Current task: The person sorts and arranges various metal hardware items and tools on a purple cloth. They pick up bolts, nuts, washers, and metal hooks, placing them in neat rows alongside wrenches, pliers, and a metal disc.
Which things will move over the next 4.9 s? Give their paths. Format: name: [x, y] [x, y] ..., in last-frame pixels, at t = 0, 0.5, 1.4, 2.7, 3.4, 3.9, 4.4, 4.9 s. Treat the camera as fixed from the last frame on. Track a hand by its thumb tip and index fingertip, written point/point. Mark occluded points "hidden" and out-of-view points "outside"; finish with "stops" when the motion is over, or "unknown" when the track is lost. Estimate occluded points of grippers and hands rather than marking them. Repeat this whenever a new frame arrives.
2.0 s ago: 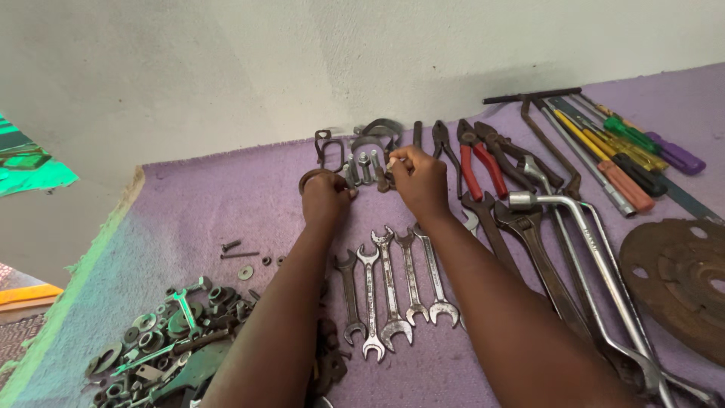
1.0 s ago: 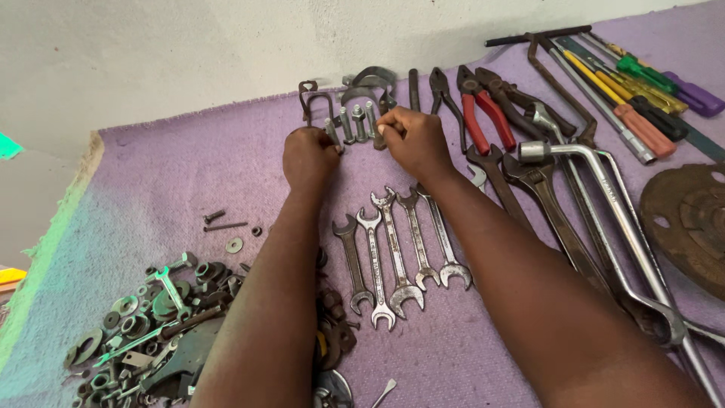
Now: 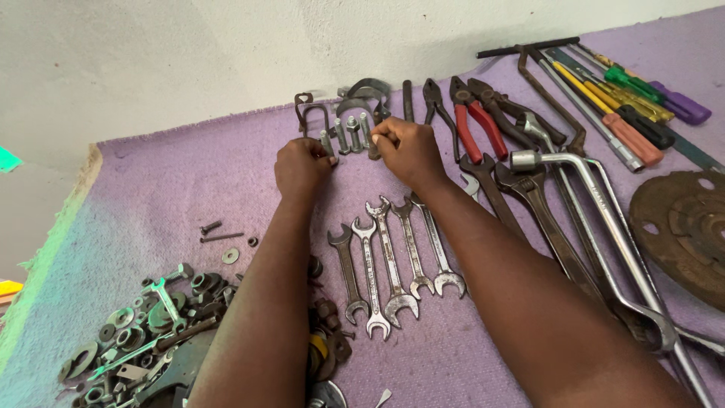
silver hex bolt: hidden hidden hidden hidden hidden [193, 232] [295, 206] [330, 195]
left hand: [333, 159]/[325, 156] [332, 151]/[323, 144] [328, 152]/[321, 143] [64, 168]/[62, 164] [164, 269]/[169, 248] [192, 238]/[186, 232] [288, 205]/[286, 190] [309, 205]/[312, 194]
right hand: [377, 136]/[374, 132] [375, 136]/[374, 131] [428, 95]/[425, 92] [395, 118]/[392, 116] [391, 120]/[389, 118] [390, 119]/[387, 115] [347, 158]/[342, 151] [357, 145]/[355, 137]

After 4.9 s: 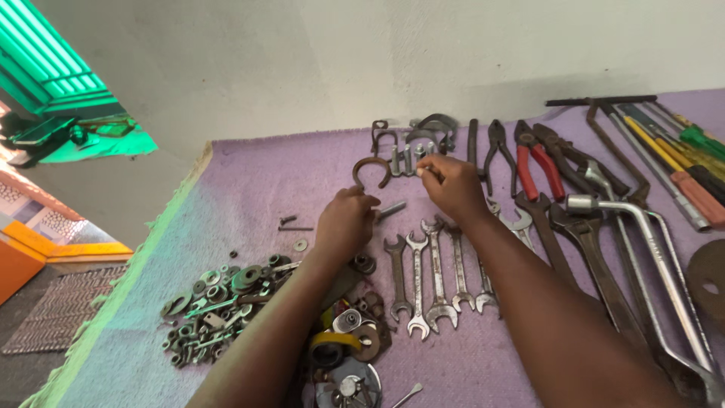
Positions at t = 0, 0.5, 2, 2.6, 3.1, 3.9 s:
silver hex bolt: [391, 210] [404, 172] [395, 171] stops
flat dark metal blade: [280, 302] [280, 302] [280, 302] [280, 302] [280, 302] [326, 293]
left hand: [371, 216]/[375, 207] [394, 189]/[392, 183] [391, 188]/[386, 179] [345, 115]/[334, 117] [201, 201]/[186, 188] [338, 277]/[344, 247]
right hand: [421, 170]/[421, 164] [454, 149]/[454, 144] [453, 150]/[453, 147] [453, 150]/[452, 146] [455, 155]/[452, 153] [447, 156]/[448, 153]

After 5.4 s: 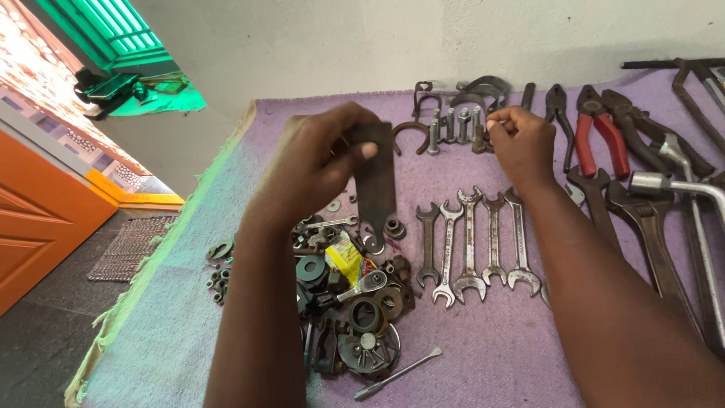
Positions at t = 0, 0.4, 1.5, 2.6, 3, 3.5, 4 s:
flat dark metal blade: [375, 184] [397, 207] [386, 149] [403, 152] [397, 149] [399, 147] [399, 154]
left hand: [372, 154]/[374, 132] [398, 162]/[399, 155] [374, 171]/[360, 159] [406, 182]/[392, 162] [397, 179]/[383, 161] [413, 185]/[414, 160] [397, 171]/[394, 168]
right hand: [491, 123]/[492, 119] [488, 123]/[489, 119] [482, 128]/[480, 123] stops

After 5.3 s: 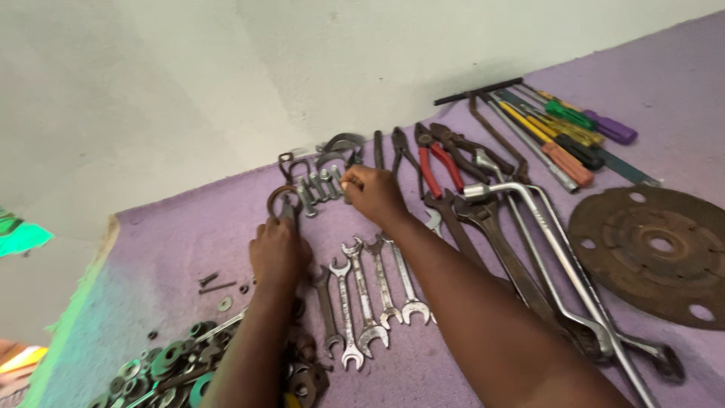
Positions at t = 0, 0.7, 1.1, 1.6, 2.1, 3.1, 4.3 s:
flat dark metal blade: [289, 216] [286, 218] [287, 219] [285, 215] [286, 214] [284, 218] [272, 225]
left hand: [297, 236]/[287, 228] [292, 245]/[271, 228] [298, 240]/[273, 238] [294, 233]/[277, 242] [295, 225]/[277, 239] [297, 240]/[280, 248] [51, 209]/[33, 184]

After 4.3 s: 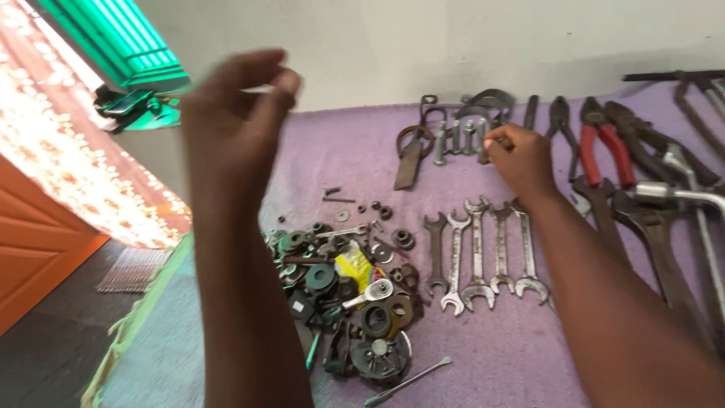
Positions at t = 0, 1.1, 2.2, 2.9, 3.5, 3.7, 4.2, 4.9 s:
thin rusty metal rod: [308, 260] [308, 260] [308, 260] [345, 204] hidden hidden hidden [426, 144]
left hand: [292, 79]/[280, 53] [165, 286]/[162, 269] [286, 254]/[296, 244] [324, 216]/[325, 214] [428, 176]/[419, 169] [425, 169]/[418, 162] [426, 169]/[414, 164] [425, 170]/[419, 160]
right hand: [489, 142]/[487, 139] [460, 154]/[476, 157] [497, 132]/[506, 145] [553, 112]/[548, 129] [543, 110]/[541, 129] [535, 113]/[534, 132] [527, 115]/[527, 130] [522, 120]/[523, 135]

